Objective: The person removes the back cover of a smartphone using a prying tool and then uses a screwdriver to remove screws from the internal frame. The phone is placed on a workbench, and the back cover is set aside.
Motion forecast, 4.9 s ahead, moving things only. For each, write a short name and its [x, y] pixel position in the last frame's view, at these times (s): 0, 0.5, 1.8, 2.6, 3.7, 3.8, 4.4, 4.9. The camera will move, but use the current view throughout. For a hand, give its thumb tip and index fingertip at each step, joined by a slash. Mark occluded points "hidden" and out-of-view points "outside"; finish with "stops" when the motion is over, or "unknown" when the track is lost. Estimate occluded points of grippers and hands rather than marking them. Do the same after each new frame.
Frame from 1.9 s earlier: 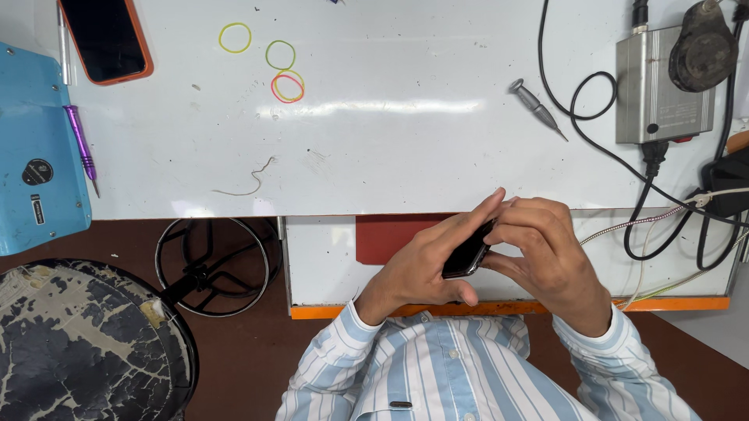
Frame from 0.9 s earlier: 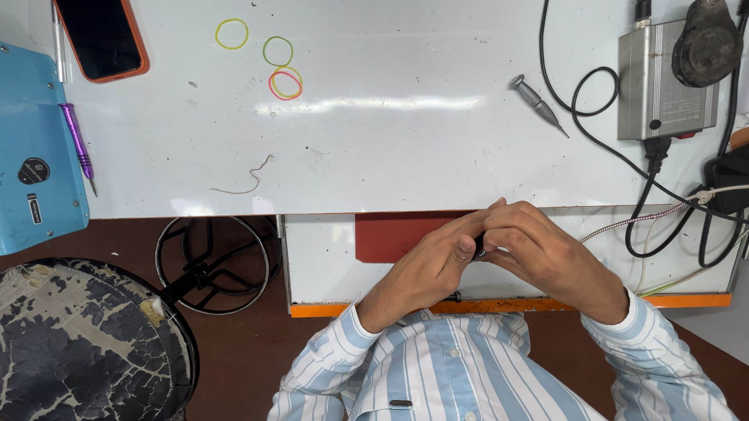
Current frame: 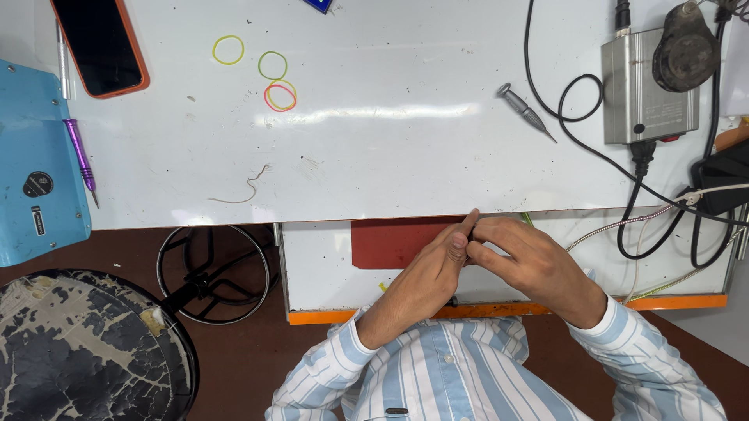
black smartphone body: [470, 237] hidden [463, 263] [462, 267] [449, 246] [434, 249] [453, 231] [453, 210]
silver screwdriver: [525, 111] [525, 111] [525, 111] [525, 111] [525, 111] [525, 111] [524, 110] [529, 252]
left hand: [462, 234]/[476, 212] [462, 264]/[475, 237] [451, 251]/[478, 254] [450, 252]/[476, 246] [442, 245]/[432, 210] [433, 249]/[420, 224] [424, 222]/[421, 208] [442, 215]/[436, 199]
right hand: [475, 260]/[461, 243] [471, 273]/[465, 259] [466, 275]/[460, 254] [466, 277]/[459, 262] [478, 272]/[443, 236] [471, 273]/[439, 238] [513, 127]/[529, 106] [510, 238]/[525, 222]

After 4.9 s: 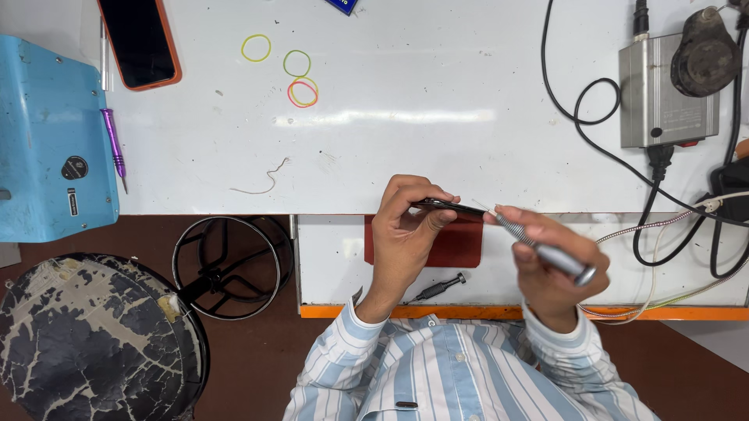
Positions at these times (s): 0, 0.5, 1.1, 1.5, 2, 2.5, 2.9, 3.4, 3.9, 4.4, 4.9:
black smartphone body: [466, 209] [472, 205] [470, 206] [460, 210] [449, 208] [457, 195] [457, 188] [455, 185] [457, 189] [466, 195] [463, 194]
silver screwdriver: [541, 248] [499, 256] [490, 261] [534, 238] [523, 99] [540, 84] stops
metal tweezers: hidden hidden hidden hidden hidden hidden [500, 216] [495, 219] [494, 221] [517, 199] [522, 190]
left hand: [455, 214]/[449, 198] [455, 211]/[449, 196] [460, 209]/[455, 193] [454, 208]/[449, 196] [432, 194]/[429, 186] [445, 194]/[439, 179] [449, 204]/[439, 190] [449, 204]/[443, 190] [460, 205]/[457, 187] [475, 218]/[485, 189] [484, 200]/[489, 187]
right hand: [522, 239]/[538, 223] [480, 255]/[496, 244] [472, 251]/[485, 245] [508, 232]/[519, 214] [505, 96]/[512, 64] unknown

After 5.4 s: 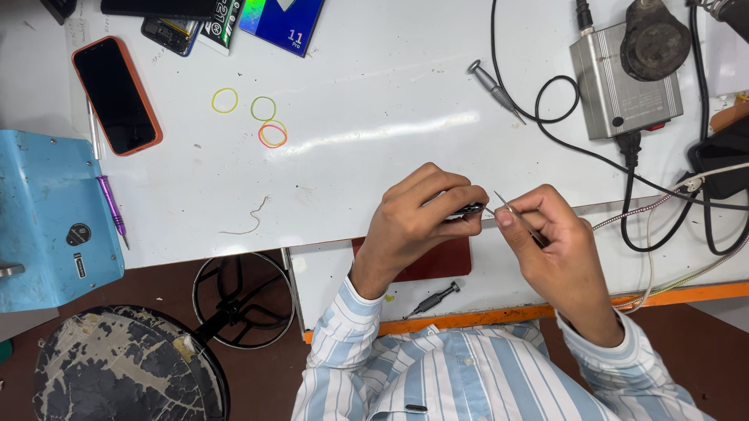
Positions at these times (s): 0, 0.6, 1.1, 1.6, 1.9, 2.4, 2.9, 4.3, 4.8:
black smartphone body: [465, 210] [438, 204] [438, 212] [445, 216] [450, 209] [453, 211] [456, 200] [460, 208] [419, 202]
metal tweezers: [518, 220] [573, 255] [493, 229] [495, 223] [497, 213] [500, 200] [495, 208] [492, 190] [557, 178]
left hand: [481, 213]/[479, 199] [459, 205]/[452, 193] [464, 217]/[455, 201] [470, 217]/[462, 201] [464, 212]/[459, 199] [465, 213]/[456, 206] [468, 199]/[461, 185] [469, 205]/[465, 199] [439, 195]/[431, 194]
right hand: [499, 215]/[508, 222] [552, 243]/[549, 245] [483, 228]/[482, 229] [483, 218]/[483, 226] [488, 207]/[493, 225] [489, 202]/[497, 219] [487, 205]/[487, 218] [481, 190]/[502, 209] [525, 183]/[527, 185]

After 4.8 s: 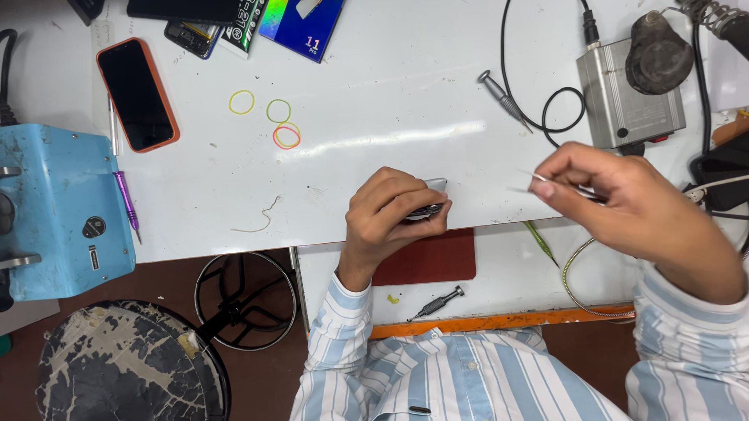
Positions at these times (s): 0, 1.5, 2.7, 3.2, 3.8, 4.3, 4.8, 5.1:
black smartphone body: [426, 206] [462, 247] [489, 270] [484, 268] [472, 270] [466, 269] [456, 266] [457, 268]
metal tweezers: [562, 186] [478, 144] stops
left hand: [446, 200]/[438, 198] [439, 219]/[482, 193] [472, 266]/[502, 245] [469, 266]/[494, 244] [456, 269]/[484, 249] [447, 271]/[475, 246] [432, 273]/[468, 244] [431, 272]/[470, 245]
right hand: [530, 190]/[532, 192] [463, 243]/[468, 205] [496, 284]/[493, 265] [492, 277]/[489, 261] [487, 281]/[483, 256] [483, 269]/[476, 252] [479, 276]/[477, 260] [476, 276]/[475, 248]

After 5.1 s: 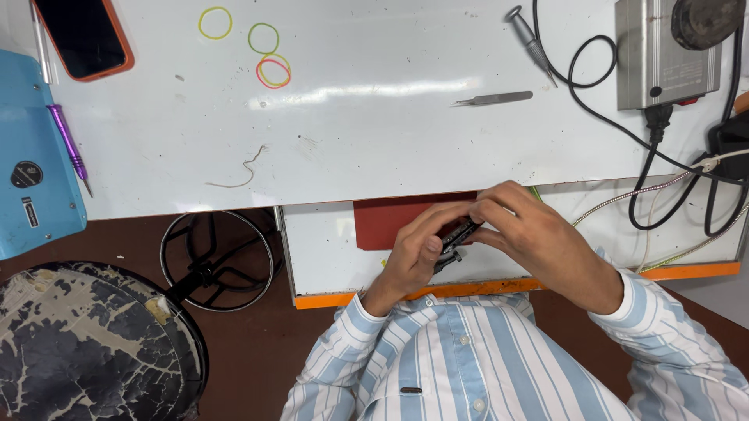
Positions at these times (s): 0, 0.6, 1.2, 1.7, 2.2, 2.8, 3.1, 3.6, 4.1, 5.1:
black smartphone body: [455, 234] [460, 223] [452, 196] [457, 189] [479, 213] [449, 162] [432, 161] [444, 171] [445, 153] [456, 200]
black phone back cover: [460, 240] [464, 253] [478, 281] [479, 277] [459, 243] [453, 163] [434, 164] [471, 153] [442, 185] [435, 229]
left hand: [430, 238]/[469, 210] [422, 197]/[480, 185] [405, 171]/[480, 152] [409, 151]/[483, 139] [496, 167]/[512, 162] [362, 174]/[440, 96] [374, 164]/[430, 100] [400, 149]/[473, 108] [368, 148]/[456, 103] [405, 190]/[490, 141]
right hand: [473, 242]/[475, 213] [495, 257]/[502, 224] [521, 296]/[542, 296] [520, 292]/[546, 292] [500, 249]/[506, 226] [494, 186]/[475, 181] [483, 222]/[497, 172] [459, 219]/[492, 151] [434, 239]/[470, 204] [459, 254]/[463, 251]

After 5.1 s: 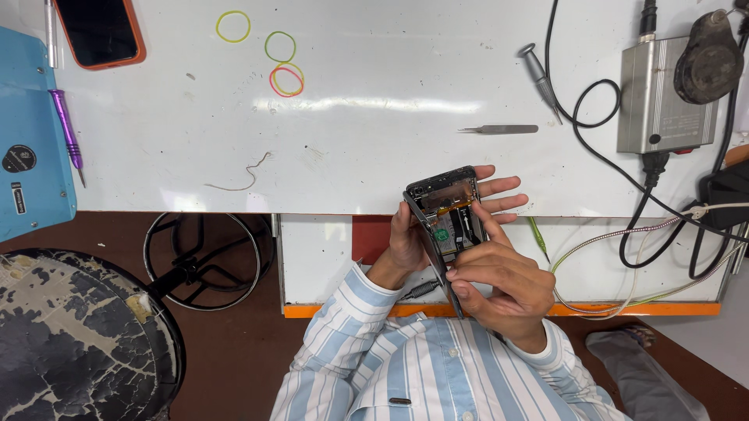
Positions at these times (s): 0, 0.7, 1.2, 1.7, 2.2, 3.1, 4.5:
black smartphone body: [454, 222] [451, 211] [414, 191] [416, 169] [420, 175] [430, 169] [430, 169]
black phone back cover: [433, 251] [438, 240] [482, 36] outside stops
dark gray screwdriver: [423, 289] [423, 289] [423, 289] [423, 289] [421, 285] [540, 160] [576, 176]
left hand: [405, 208]/[491, 167] [406, 206]/[485, 162] [353, 168]/[421, 127] [378, 118]/[440, 119] [462, 156]/[440, 144] [448, 199]/[444, 138] [454, 191]/[450, 133]
right hand: [453, 277]/[456, 274] [446, 275]/[461, 241] [500, 88]/[498, 71] [464, 195]/[469, 194] [444, 286]/[426, 275] [526, 170]/[588, 144] [555, 170]/[610, 152]

